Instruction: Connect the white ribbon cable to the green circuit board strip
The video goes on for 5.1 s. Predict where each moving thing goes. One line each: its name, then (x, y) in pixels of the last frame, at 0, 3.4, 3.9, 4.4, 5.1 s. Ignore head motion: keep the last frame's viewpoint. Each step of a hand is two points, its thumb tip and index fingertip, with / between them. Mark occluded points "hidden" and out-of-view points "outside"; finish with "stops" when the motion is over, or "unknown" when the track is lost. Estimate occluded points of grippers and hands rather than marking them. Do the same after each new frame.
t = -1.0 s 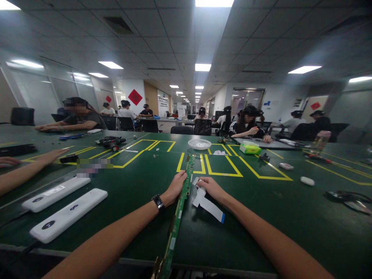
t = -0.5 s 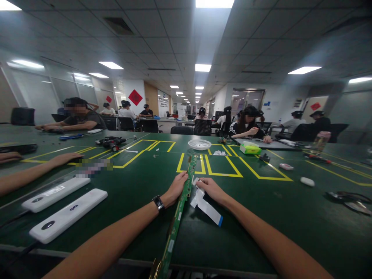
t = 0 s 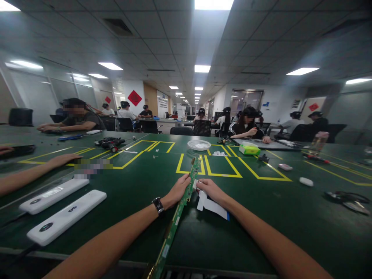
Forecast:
green circuit board strip: (183, 205) (220, 184) stops
white ribbon cable: (210, 205) (227, 191) stops
right hand: (194, 184)/(196, 189) (220, 180)/(221, 177) (220, 180)/(221, 177) (220, 180)/(220, 177) (215, 179)/(216, 178)

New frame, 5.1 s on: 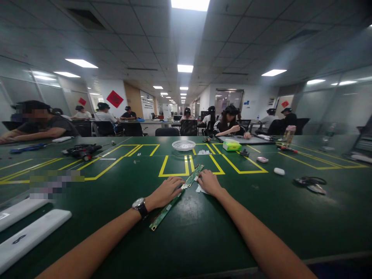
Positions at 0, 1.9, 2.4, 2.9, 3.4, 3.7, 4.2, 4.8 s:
green circuit board strip: (180, 194) (175, 194) (187, 200) (186, 203) (167, 207) (162, 205) (158, 209) (153, 208)
white ribbon cable: (201, 189) (201, 189) (201, 189) (201, 189) (199, 186) (199, 185) (190, 202) (185, 208)
left hand: (182, 190)/(187, 184) (181, 197)/(189, 192) (187, 204)/(195, 205) (180, 187)/(183, 181) (175, 181)/(177, 183) (172, 179)/(171, 173) (174, 177)/(174, 174) (173, 176)/(174, 174)

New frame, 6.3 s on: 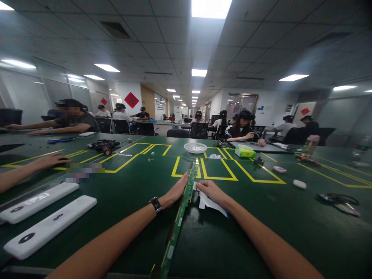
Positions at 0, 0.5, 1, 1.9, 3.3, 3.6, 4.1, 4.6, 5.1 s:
green circuit board strip: (184, 204) (206, 182) (199, 186) (199, 184) (195, 183) (196, 182) (195, 182) (192, 200) (196, 198)
white ribbon cable: (209, 202) (224, 188) (216, 188) (215, 188) (225, 189) (225, 189) (225, 189) (225, 189) (236, 182)
left hand: (188, 175)/(190, 173) (184, 175)/(185, 172) (188, 180)/(191, 181) (187, 181)/(190, 181) (191, 195)/(194, 190) (191, 195)/(194, 190) (191, 195)/(194, 190) (194, 192)/(199, 192) (195, 180)/(197, 178)
right hand: (196, 184)/(199, 192) (223, 179)/(225, 180) (216, 182)/(215, 180) (216, 181)/(215, 181) unknown

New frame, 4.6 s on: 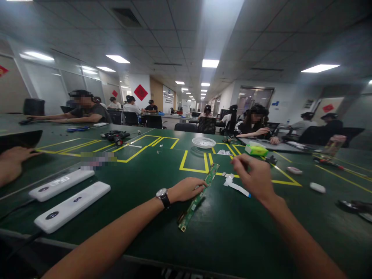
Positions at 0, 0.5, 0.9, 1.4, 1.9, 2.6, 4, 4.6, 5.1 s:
green circuit board strip: (201, 195) (205, 193) (202, 195) (193, 192) (188, 201) (188, 205) (200, 199) (212, 181) (223, 172)
white ribbon cable: (237, 187) (247, 180) (232, 180) (233, 180) (222, 206) (217, 211) (229, 204) (242, 192) (245, 192)
left hand: (204, 187)/(208, 187) (204, 175)/(206, 173) (217, 178)/(214, 171) (204, 175)/(204, 170) (198, 171)/(197, 171) (200, 174)/(199, 173) (200, 176)/(201, 171) (194, 174)/(198, 169) (206, 190)/(211, 190)
right hand: (229, 164)/(228, 163) (224, 178)/(225, 178) (232, 180)/(227, 175) (232, 181)/(229, 176) (210, 181)/(211, 186) (205, 184)/(207, 192) (211, 181)/(214, 189) (234, 177)/(233, 176) (235, 177)/(235, 175)

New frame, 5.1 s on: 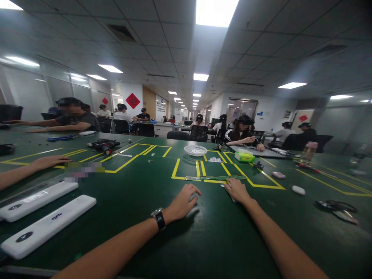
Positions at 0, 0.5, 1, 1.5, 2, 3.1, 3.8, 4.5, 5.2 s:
green circuit board strip: (214, 179) (213, 178) (212, 181) (212, 181) (214, 195) (197, 203) (190, 204) (188, 211) (184, 213)
white ribbon cable: (232, 197) (225, 185) (224, 184) (241, 188) (241, 188) (241, 188) (218, 186) (209, 200) (211, 218)
left hand: (197, 197)/(202, 197) (201, 205)/(205, 204) (201, 207)/(206, 206) (203, 207)/(207, 207) (203, 206)/(208, 207) (190, 184)/(192, 184) (189, 183)/(188, 174) (190, 181)/(181, 173) (193, 182)/(193, 178)
right hand: (225, 184)/(225, 181) (222, 184)/(223, 180) (221, 184)/(221, 181) (219, 182)/(217, 178) (211, 185)/(207, 183) (195, 199)/(193, 198) (218, 186)/(219, 188) (206, 193)/(208, 191) (196, 194)/(198, 200)

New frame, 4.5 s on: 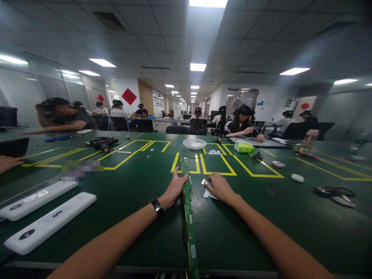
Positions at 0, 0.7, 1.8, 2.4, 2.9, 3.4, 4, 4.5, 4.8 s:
green circuit board strip: (188, 203) (183, 205) (185, 207) (192, 194) (206, 179) (204, 179) (207, 176) (212, 174) (208, 176)
white ribbon cable: (208, 192) (207, 210) (216, 210) (220, 195) (229, 189) (221, 183) stops
left hand: (188, 175)/(179, 166) (191, 175)/(191, 171) (195, 180)/(194, 170) (183, 170)/(180, 164) (186, 174)/(187, 166) (193, 185)/(197, 176) (197, 192)/(203, 186) stops
right hand: (206, 185)/(208, 183) (194, 187)/(197, 192) (194, 188)/(198, 195) (210, 175)/(210, 181) (225, 176)/(223, 177) (223, 177)/(221, 175) (220, 177)/(221, 175) (223, 176)/(225, 176) (222, 177)/(222, 175)

